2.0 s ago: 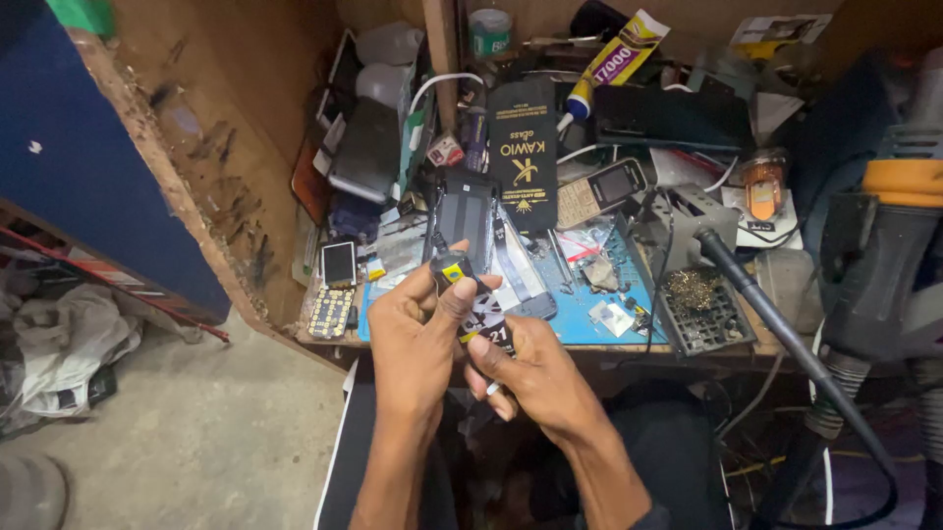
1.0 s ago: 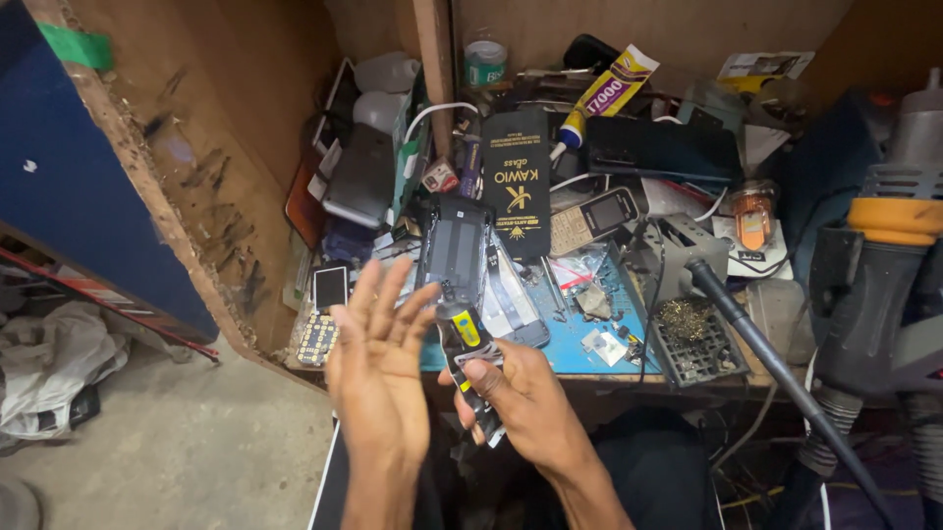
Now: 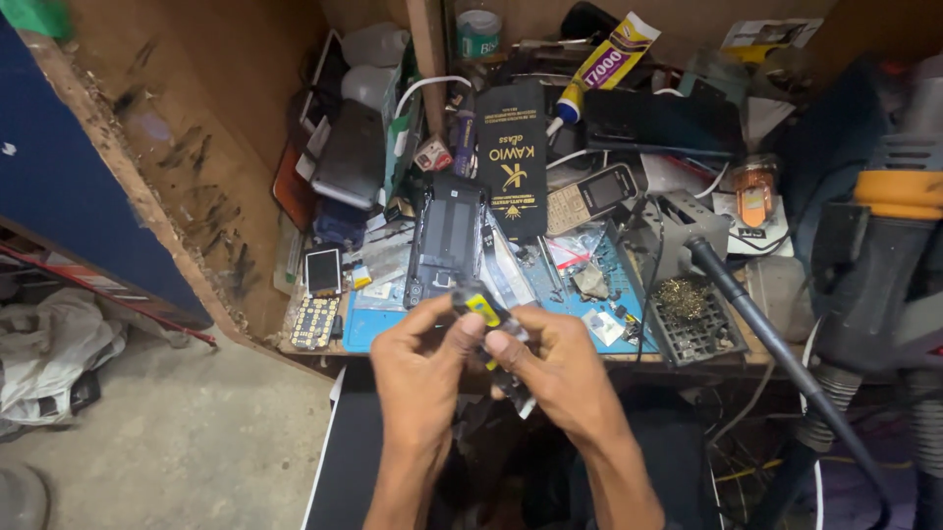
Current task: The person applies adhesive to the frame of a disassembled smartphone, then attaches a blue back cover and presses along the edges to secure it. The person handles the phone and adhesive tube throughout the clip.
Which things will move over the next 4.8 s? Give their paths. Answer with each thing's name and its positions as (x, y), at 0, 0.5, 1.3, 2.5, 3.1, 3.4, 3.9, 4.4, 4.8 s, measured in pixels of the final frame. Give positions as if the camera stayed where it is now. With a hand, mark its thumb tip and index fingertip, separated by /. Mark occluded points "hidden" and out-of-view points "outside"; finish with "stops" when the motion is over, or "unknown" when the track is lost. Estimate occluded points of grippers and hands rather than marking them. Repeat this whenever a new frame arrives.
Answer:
black G-21 adhesive tube: (498, 342) (564, 305) (591, 308) (627, 291) (606, 295) (587, 298) (613, 311) (586, 322) (575, 321)
phone back cover with black inner side: (446, 238) (446, 238) (446, 238) (455, 257) (463, 286) (457, 289) (427, 270) (438, 269) (438, 269)
left hand: (480, 315)/(477, 299) (491, 332)/(480, 304) (412, 317)/(415, 303) (381, 321)/(383, 290) (351, 322)/(410, 275) (362, 318)/(418, 266) (323, 293)/(391, 243) (334, 295)/(406, 252) (340, 295)/(410, 256)
right hand: (488, 336)/(482, 345) (545, 315)/(533, 291) (559, 303)/(546, 279) (617, 287)/(581, 264) (605, 289)/(558, 269) (577, 287)/(548, 267) (566, 304)/(574, 270) (536, 304)/(533, 284) (534, 305)/(528, 289)

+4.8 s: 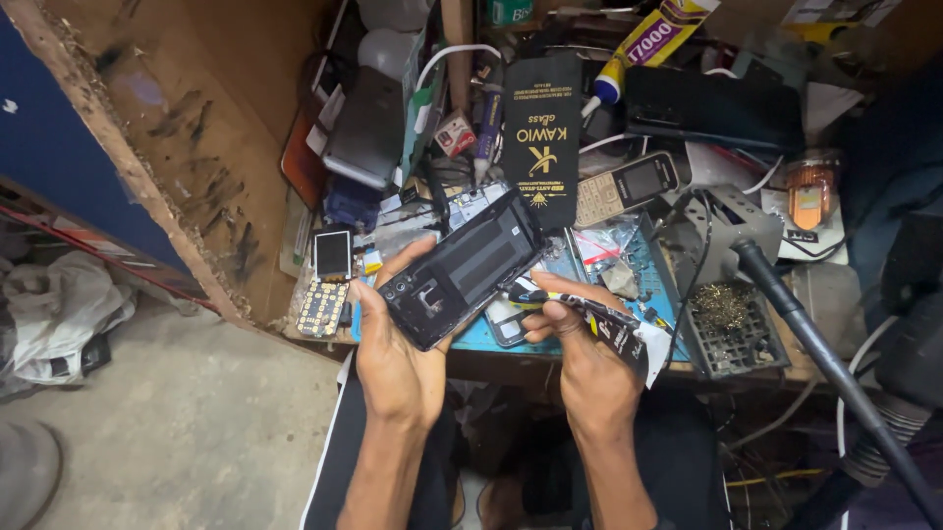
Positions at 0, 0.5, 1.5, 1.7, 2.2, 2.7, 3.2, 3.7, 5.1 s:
black G-21 adhesive tube: (597, 319) (597, 320) (561, 331) (541, 335) (528, 342) (546, 337) (631, 316) (661, 321) (684, 332)
phone back cover with black inner side: (461, 269) (462, 273) (463, 270) (464, 272) (465, 271) (464, 275) (454, 296) (462, 312) (493, 337)
left hand: (349, 280)/(424, 241) (349, 282)/(423, 245) (351, 286)/(421, 246) (351, 286)/(422, 246) (353, 283)/(422, 246) (351, 287)/(421, 252) (333, 302)/(410, 267) (337, 310)/(416, 282) (373, 313)/(457, 300)
right hand: (553, 301)/(547, 282) (555, 303)/(550, 284) (518, 317)/(504, 301) (494, 331)/(478, 316) (483, 338)/(470, 320) (502, 327)/(491, 308) (588, 294)/(584, 279) (613, 289)/(609, 271) (639, 292)/(635, 273)

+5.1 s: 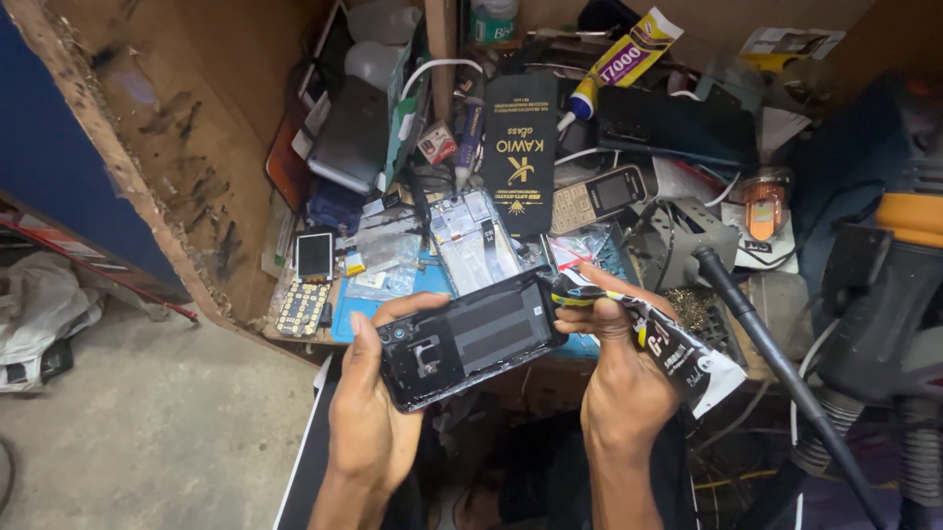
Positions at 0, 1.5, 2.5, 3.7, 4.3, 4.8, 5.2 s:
black G-21 adhesive tube: (651, 334) (551, 351) (526, 358) (540, 357) (547, 362) (572, 354) (602, 332)
phone back cover with black inner side: (471, 339) (486, 326) (475, 307) (471, 292) (482, 292) (485, 304) (448, 308)
left hand: (354, 314)/(437, 303) (375, 321)/(453, 277) (348, 320)/(455, 271) (369, 318)/(446, 268) (390, 314)/(460, 268) (374, 316)/(462, 266) (339, 310)/(422, 273)
right hand: (610, 296)/(607, 279) (509, 326)/(493, 307) (481, 336)/(468, 317) (491, 337)/(474, 322) (485, 340)/(477, 320) (522, 322)/(509, 305) (559, 302)/(549, 282)

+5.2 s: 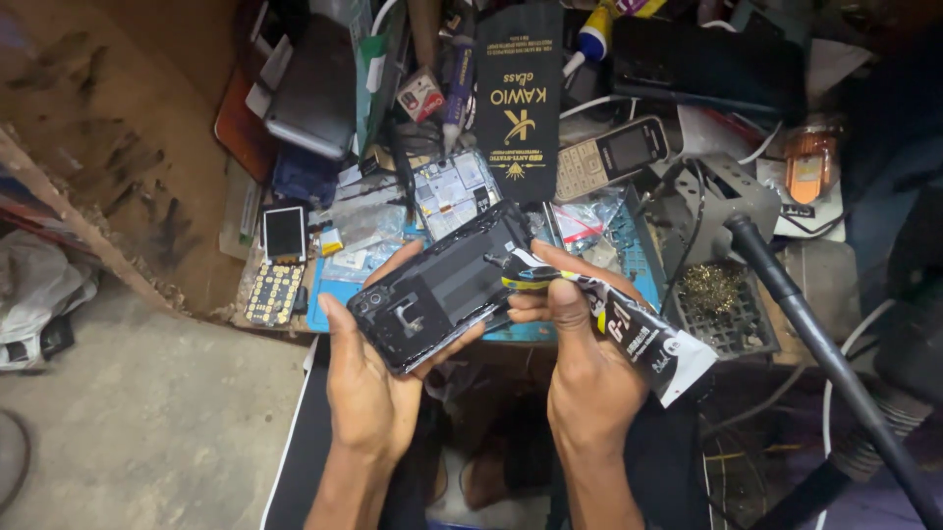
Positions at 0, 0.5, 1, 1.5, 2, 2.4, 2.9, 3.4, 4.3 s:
black G-21 adhesive tube: (614, 314) (605, 302) (636, 304) (588, 311) (545, 322) (563, 316) (605, 308) (633, 300) (660, 305)
phone back cover with black inner side: (442, 287) (361, 271) (428, 269) (459, 283) (466, 284) (470, 284) (463, 290) (458, 295) (465, 300)
left hand: (318, 293)/(413, 247) (224, 306)/(316, 234) (298, 281)/(390, 224) (334, 288)/(435, 253) (346, 288)/(437, 254) (347, 291)/(433, 257) (345, 291)/(441, 261) stops
right hand: (566, 281)/(554, 256) (571, 283)/(551, 253) (596, 274)/(579, 248) (538, 284)/(526, 256) (495, 293)/(483, 265) (511, 288)/(498, 260) (564, 273)/(563, 247) (601, 266)/(601, 239) (625, 267)/(623, 242)

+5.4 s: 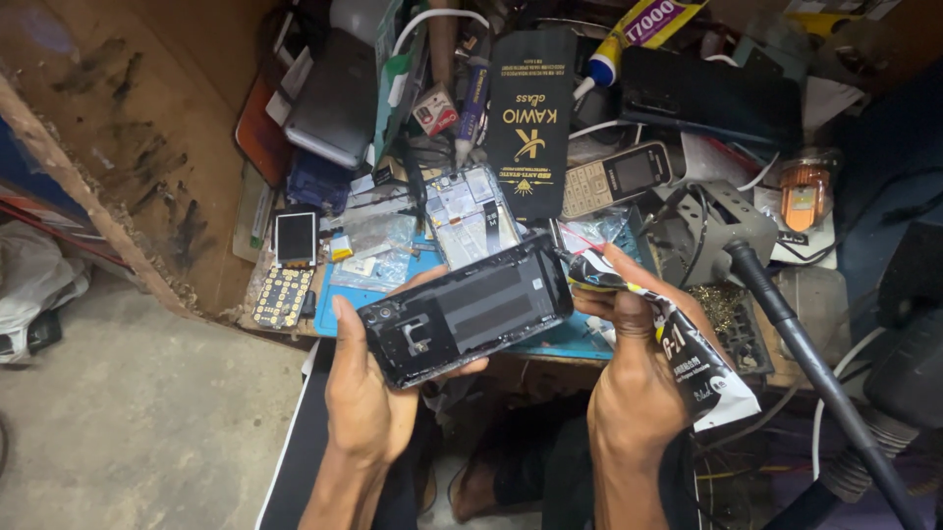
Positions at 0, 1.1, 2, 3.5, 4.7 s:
black G-21 adhesive tube: (663, 325) (636, 323) (677, 322) (687, 328) (658, 324)
phone back cover with black inner side: (464, 312) (412, 288) (391, 288) (481, 278) (481, 278)
left hand: (333, 299)/(441, 275) (276, 300)/(373, 247) (264, 301)/(341, 256) (444, 259)/(381, 202) (246, 329)/(215, 311)
right hand: (626, 284)/(626, 261) (587, 291)/(581, 263) (657, 292)/(626, 253) (663, 297)/(628, 259) (619, 304)/(609, 259)

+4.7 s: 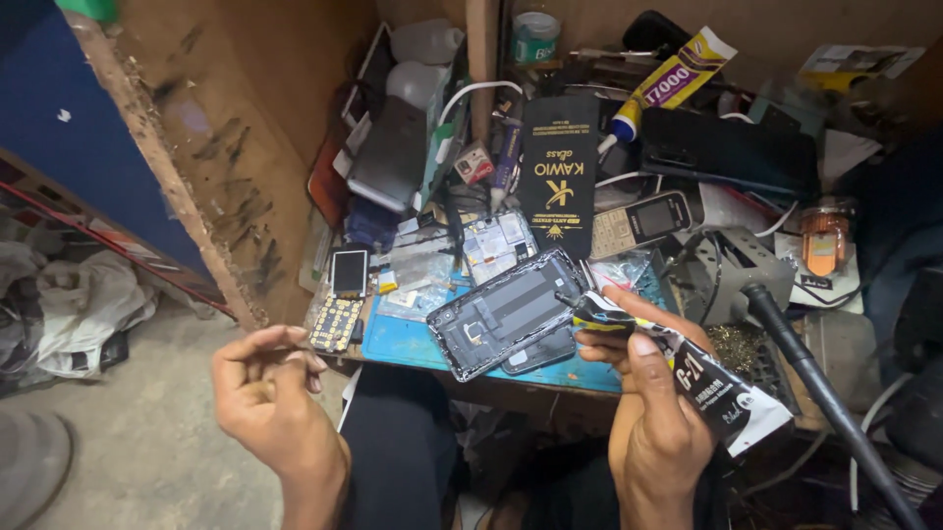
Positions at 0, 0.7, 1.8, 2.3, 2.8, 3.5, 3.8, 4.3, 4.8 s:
black G-21 adhesive tube: (681, 361) (667, 359) (618, 370) (617, 370) (625, 372) (627, 370) (614, 357) stops
left hand: (297, 352)/(274, 334) (345, 339)/(336, 306) (444, 345)/(452, 325) (447, 349)/(453, 328) (460, 355)/(456, 336) (472, 354)/(465, 339) (475, 359)/(467, 343) (467, 365)/(458, 348) (478, 367)/(469, 350)
right hand: (642, 340)/(632, 298) (628, 342)/(614, 298) (587, 354)/(562, 334) (586, 352)/(560, 333) (592, 350)/(565, 333) (597, 350)/(570, 334) (601, 341)/(562, 323) (611, 348)/(573, 329) (606, 349)/(567, 332)

